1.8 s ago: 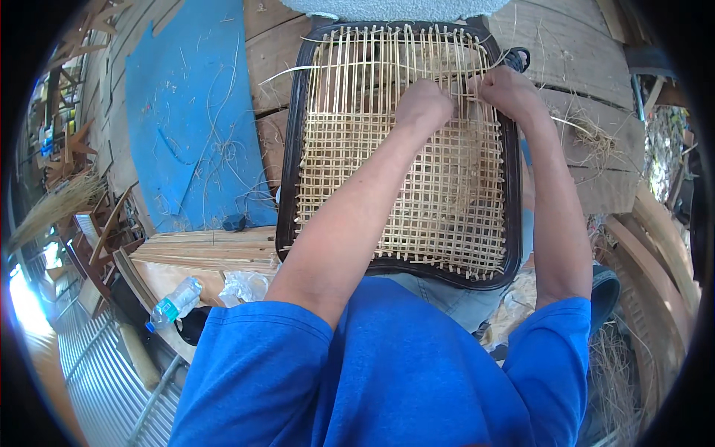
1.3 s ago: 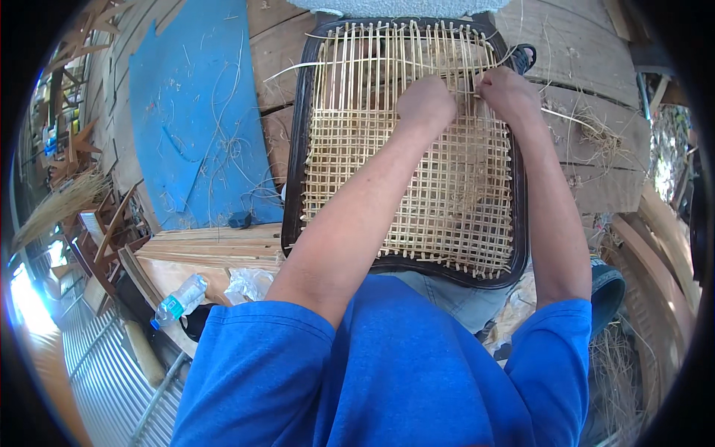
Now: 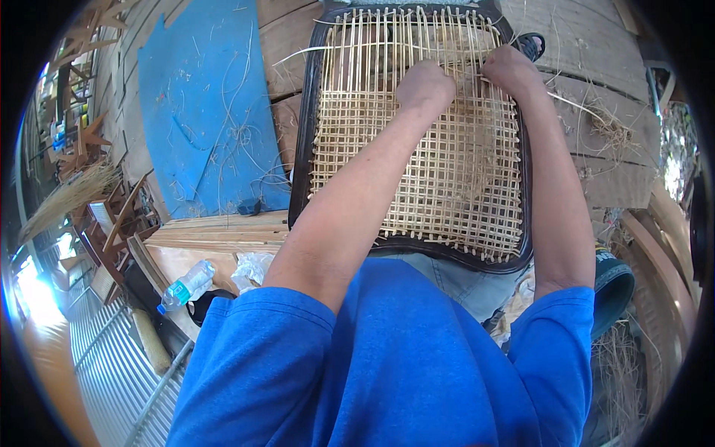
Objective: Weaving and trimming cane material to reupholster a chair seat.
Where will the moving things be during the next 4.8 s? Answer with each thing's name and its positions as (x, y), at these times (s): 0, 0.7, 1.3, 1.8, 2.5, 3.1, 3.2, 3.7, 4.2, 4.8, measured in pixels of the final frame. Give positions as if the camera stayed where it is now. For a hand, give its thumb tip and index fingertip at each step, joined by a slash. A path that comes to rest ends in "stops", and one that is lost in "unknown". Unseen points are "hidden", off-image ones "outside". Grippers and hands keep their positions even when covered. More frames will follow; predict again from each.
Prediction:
long thin cane strand: (531, 87) (534, 88) (526, 86) (525, 91) (454, 61) (494, 81) (492, 82) (493, 84) stops
left hand: (443, 82)/(438, 85) (442, 71)/(437, 68) (447, 77)/(437, 80) (442, 68)/(440, 73) (355, 46)/(342, 28) (451, 114)/(433, 88) (450, 110)/(442, 94) (440, 85)/(428, 89) (437, 87)/(432, 93) (429, 86)/(424, 94)
right hand: (488, 67)/(493, 69) (492, 73)/(491, 73) (490, 65)/(493, 65) (488, 70)/(493, 67) (410, 40)/(415, 47) (471, 48)/(470, 54) (463, 56)/(467, 63) (467, 67)/(470, 69) (472, 71)/(475, 75) (468, 68)/(466, 70)

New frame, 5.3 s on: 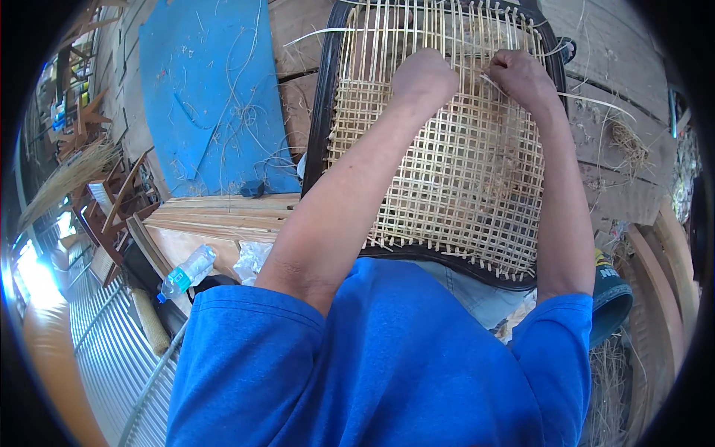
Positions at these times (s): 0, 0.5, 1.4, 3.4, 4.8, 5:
long thin cane strand: (523, 92) (522, 90) (516, 86) (507, 82) stops
left hand: (447, 76)/(441, 84) (440, 76)/(430, 78) (429, 69)/(418, 71) (420, 71)/(403, 69) (396, 62)/(391, 63) (390, 67)/(383, 66)
right hand: (490, 68)/(494, 67) (486, 62)/(499, 73) (485, 66)/(486, 66) (453, 58)/(457, 61) (438, 58)/(446, 59) (436, 58)/(444, 60)

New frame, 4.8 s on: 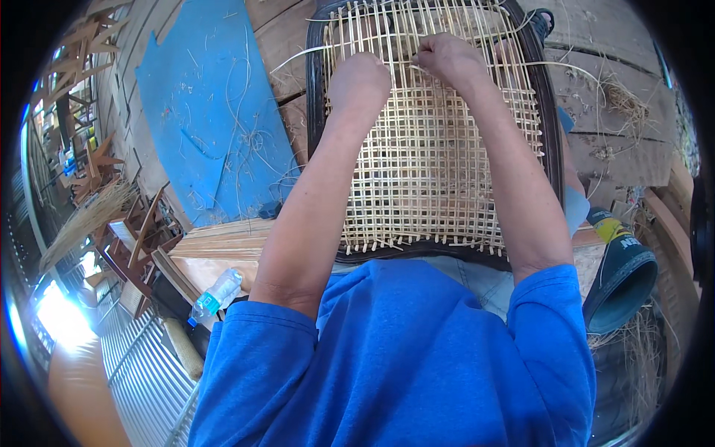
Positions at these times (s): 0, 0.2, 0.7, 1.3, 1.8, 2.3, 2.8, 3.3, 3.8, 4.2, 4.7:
long thin cane strand: (486, 66) (485, 66) (477, 66) (475, 65) (472, 65) (468, 64) (465, 61) (427, 64) (425, 70) (430, 69) (450, 66)
left hand: (379, 69)/(376, 71) (376, 74)/(369, 75) (375, 73)/(369, 76) (368, 71)/(366, 76) (364, 74)/(353, 74) (355, 73)/(346, 75) (357, 60)/(352, 63) (265, 88)/(265, 88) (291, 67)/(296, 64) (340, 59)/(339, 49) (357, 70)/(351, 53)
right hand: (419, 57)/(427, 57) (416, 57)/(426, 58) (413, 53)/(428, 61) (414, 55)/(425, 56) (408, 54)/(426, 59) (401, 54)/(420, 58) (413, 62)/(424, 61) (430, 53)/(429, 49) (326, 61)/(338, 63) (393, 55)/(399, 57) (428, 51)/(427, 46)

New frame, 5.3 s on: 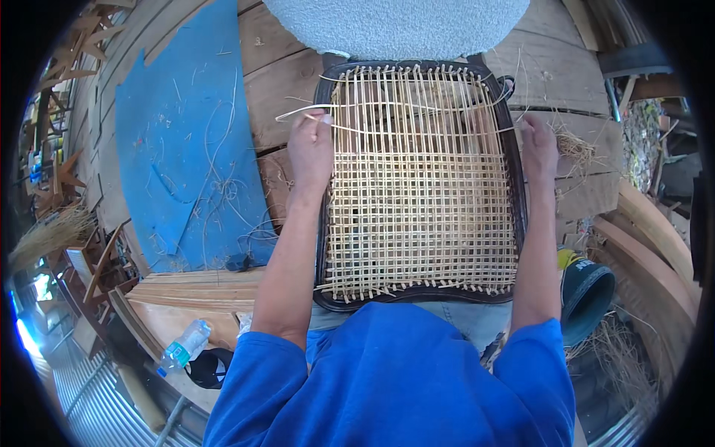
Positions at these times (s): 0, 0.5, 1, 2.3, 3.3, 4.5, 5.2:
long thin cane strand: (430, 134) (409, 136) (372, 143) (375, 116) (422, 157) (400, 150) (397, 157)
knife with black-wrapped handle: hidden hidden hidden (493, 358) (562, 275) (514, 333) (532, 164)
left hand: (328, 118)/(328, 118) (258, 134)/(264, 135) (167, 166)/(174, 167) (291, 174)/(285, 165) (536, 164)/(533, 161) (511, 155)/(510, 148) (498, 150)/(495, 131)
right hand: (526, 122)/(529, 116) (573, 157)/(580, 167) (543, 149)/(550, 160) (527, 313)/(527, 308) (575, 255)/(565, 237) (501, 326)/(507, 321) (504, 164)/(503, 156)

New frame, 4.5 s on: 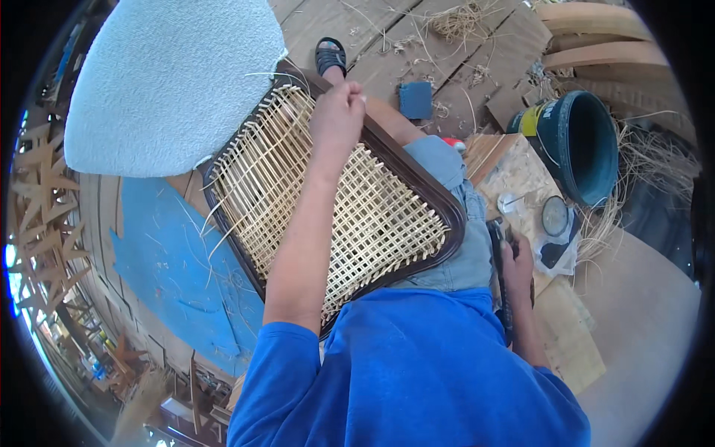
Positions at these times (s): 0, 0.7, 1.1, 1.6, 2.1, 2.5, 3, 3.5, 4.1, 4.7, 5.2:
knife with black-wrapped handle: (512, 246) (351, 101) (419, 31) (355, 112) (394, 61) (515, 199) (514, 257) (503, 254) stops
left hand: (360, 97)/(358, 92) (343, 107)/(332, 94) (354, 106)/(346, 96) (351, 106)/(340, 94) (354, 107)/(342, 93) (379, 112)/(362, 96) (383, 197)/(361, 171) (346, 231)/(318, 210) (367, 218)/(337, 197) (328, 231)/(296, 215) (491, 230)/(498, 210)
right hand: (506, 243)/(512, 232) (353, 114)/(355, 105) (395, 18)/(400, 14) (354, 109)/(355, 99) (385, 44)/(386, 39) (527, 155)/(521, 167) (521, 242)/(521, 243) (533, 241)/(535, 233) (517, 207)/(514, 212) (524, 204)/(521, 202) (521, 183)/(520, 182)

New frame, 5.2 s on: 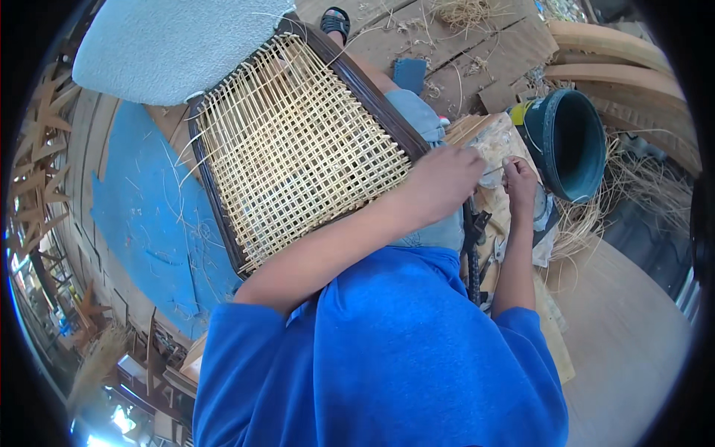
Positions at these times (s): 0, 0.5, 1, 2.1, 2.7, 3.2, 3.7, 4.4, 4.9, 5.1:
long thin cane strand: (257, 121) (257, 121) (257, 121) (257, 121) (268, 113) (267, 116) (267, 117) (266, 117) (271, 105) (255, 124)
thin wooden glue applicator stick: (498, 169) (499, 174) (499, 174) (543, 174) (434, 28) (386, 22) (385, 23) (389, 24) (549, 148) (520, 174)
left hand: (468, 186)/(476, 166) (470, 181)/(473, 162) (469, 174)/(469, 157) (475, 155)/(481, 144) (356, 35)/(357, 35) (352, 36)/(355, 43) (353, 36)/(354, 43) (354, 38)/(354, 44) (349, 32)/(351, 28) (331, 39)/(334, 34)
right hand: (503, 158)/(502, 159) (503, 173)/(502, 172) (498, 174)/(496, 173) (558, 184)/(552, 182) (455, 35)/(448, 29) (407, 26)/(400, 23) (401, 27)/(395, 24) (410, 28)/(404, 23) (547, 150)/(541, 149) (514, 179)/(511, 180)

